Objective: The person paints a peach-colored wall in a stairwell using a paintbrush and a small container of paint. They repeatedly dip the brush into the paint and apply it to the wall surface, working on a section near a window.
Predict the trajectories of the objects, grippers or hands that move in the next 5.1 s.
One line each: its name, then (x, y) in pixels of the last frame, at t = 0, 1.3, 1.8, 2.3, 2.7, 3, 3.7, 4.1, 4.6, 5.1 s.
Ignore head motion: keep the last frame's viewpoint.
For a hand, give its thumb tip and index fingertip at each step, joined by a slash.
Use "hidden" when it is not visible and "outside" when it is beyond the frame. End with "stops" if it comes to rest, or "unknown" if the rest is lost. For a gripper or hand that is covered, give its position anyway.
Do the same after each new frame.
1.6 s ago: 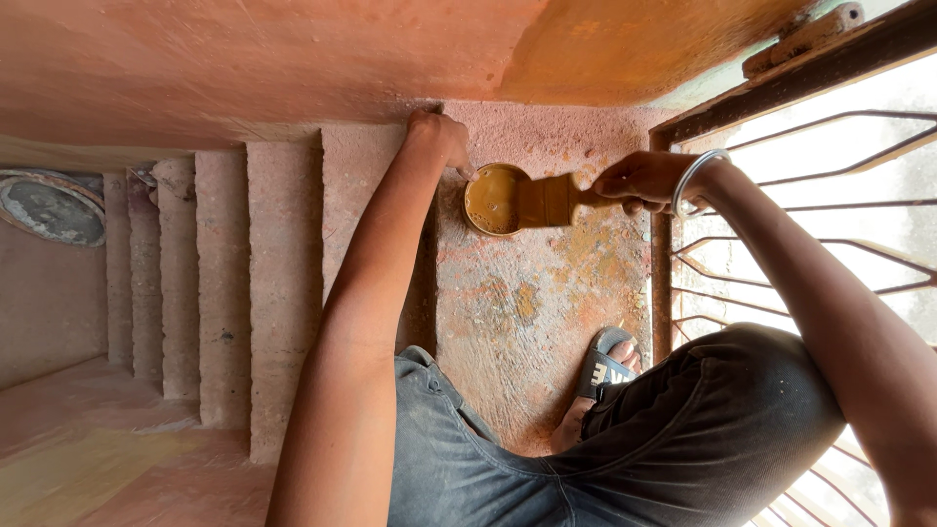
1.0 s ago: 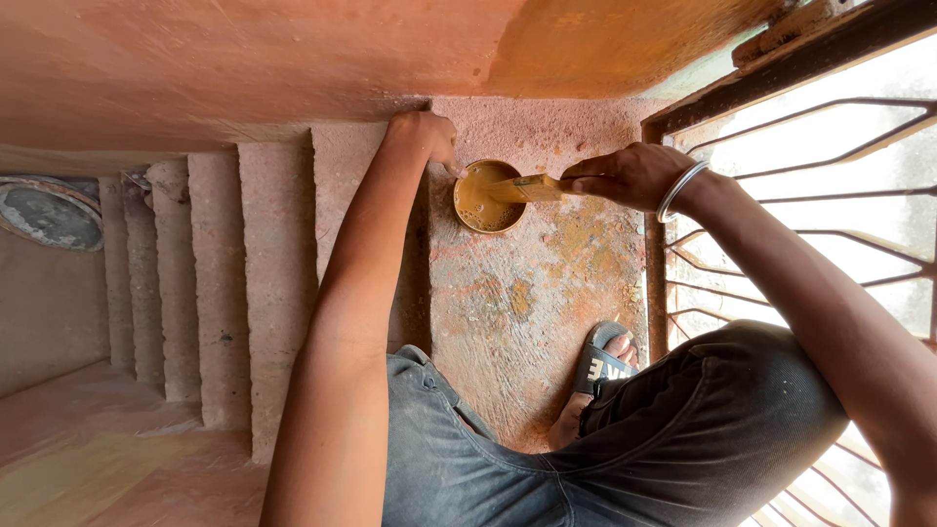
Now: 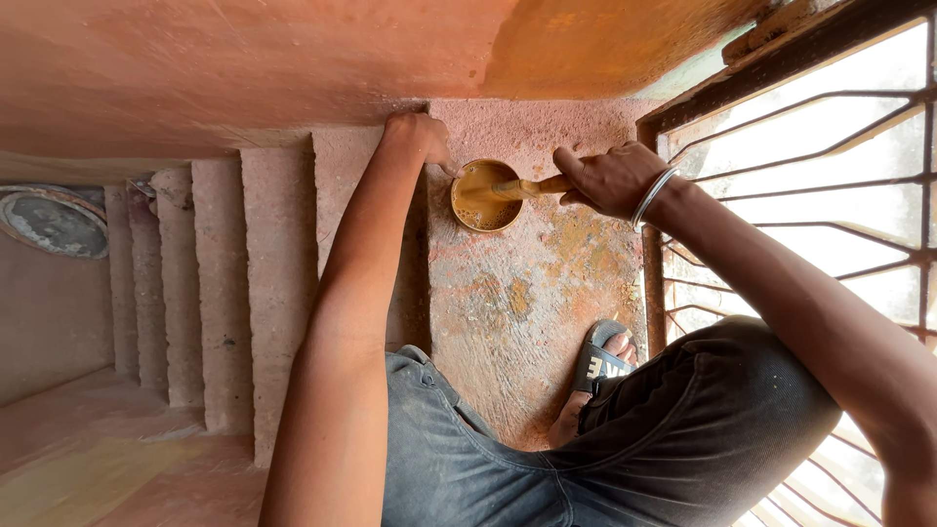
wide paint-covered paintbrush: (533, 187) (543, 200) (554, 182) (582, 192) (641, 57) (583, 127) outside outside outside outside
left hand: (460, 180)/(426, 150) (455, 180)/(431, 150) (460, 169)/(440, 140) outside (508, 64)/outside outside unknown
right hand: (559, 201)/(576, 177) (609, 187)/(549, 193) (603, 190)/(576, 168) (600, 268)/(571, 254) (656, 174)/(608, 154) (586, 174)/(553, 161) (615, 59)/(574, 58) outside outside outside

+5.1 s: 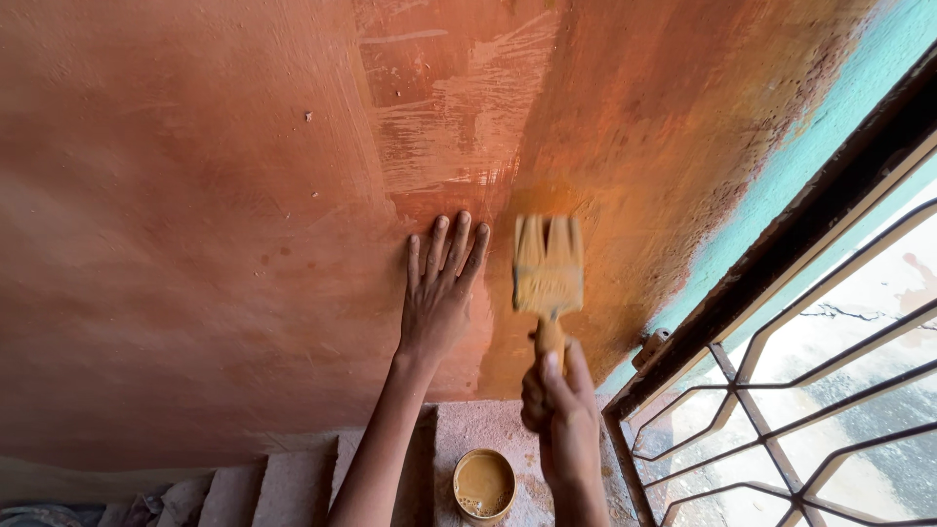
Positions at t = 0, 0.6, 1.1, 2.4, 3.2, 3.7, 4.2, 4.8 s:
wide paint-covered paintbrush: (548, 299) (552, 312) (531, 352) (528, 293) (530, 289) (518, 330) (512, 370) (547, 255)
left hand: (460, 278)/(483, 228) (459, 273)/(481, 224) (445, 277)/(480, 225) (457, 280)/(479, 235) (475, 304)/(478, 244) (467, 291)/(480, 245) (452, 291)/(481, 243) (464, 287)/(483, 245)
right hand: (546, 360)/(532, 349) (562, 366)/(540, 358) (539, 388)/(524, 388) (534, 343)/(516, 332) (540, 339)/(521, 330) (527, 370)/(511, 365) (518, 406)/(509, 401) (557, 318)/(538, 305)

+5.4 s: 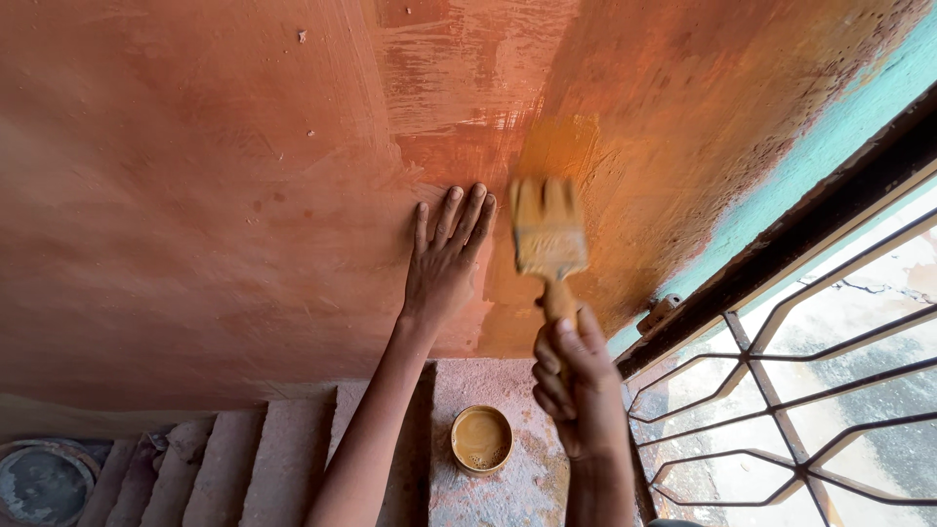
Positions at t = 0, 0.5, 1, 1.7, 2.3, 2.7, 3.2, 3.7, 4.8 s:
wide paint-covered paintbrush: (552, 261) (510, 356) (580, 208) (573, 255) (506, 344) (533, 304) (528, 312) (505, 359) (546, 313)
left hand: (464, 248)/(489, 199) (455, 249)/(490, 199) (479, 251)/(487, 209) (475, 285)/(481, 250) (468, 296)/(481, 261) (465, 293)/(481, 263) (466, 296)/(484, 267) (454, 299)/(484, 267) (456, 292)/(485, 269)
right hand: (565, 325)/(543, 313) (515, 381)/(505, 377) (584, 293)/(563, 271) (579, 325)/(560, 306) (508, 371)/(499, 366) (534, 349)/(521, 339) (532, 354)/(518, 342) (508, 379)/(501, 375) (554, 365)/(539, 352)

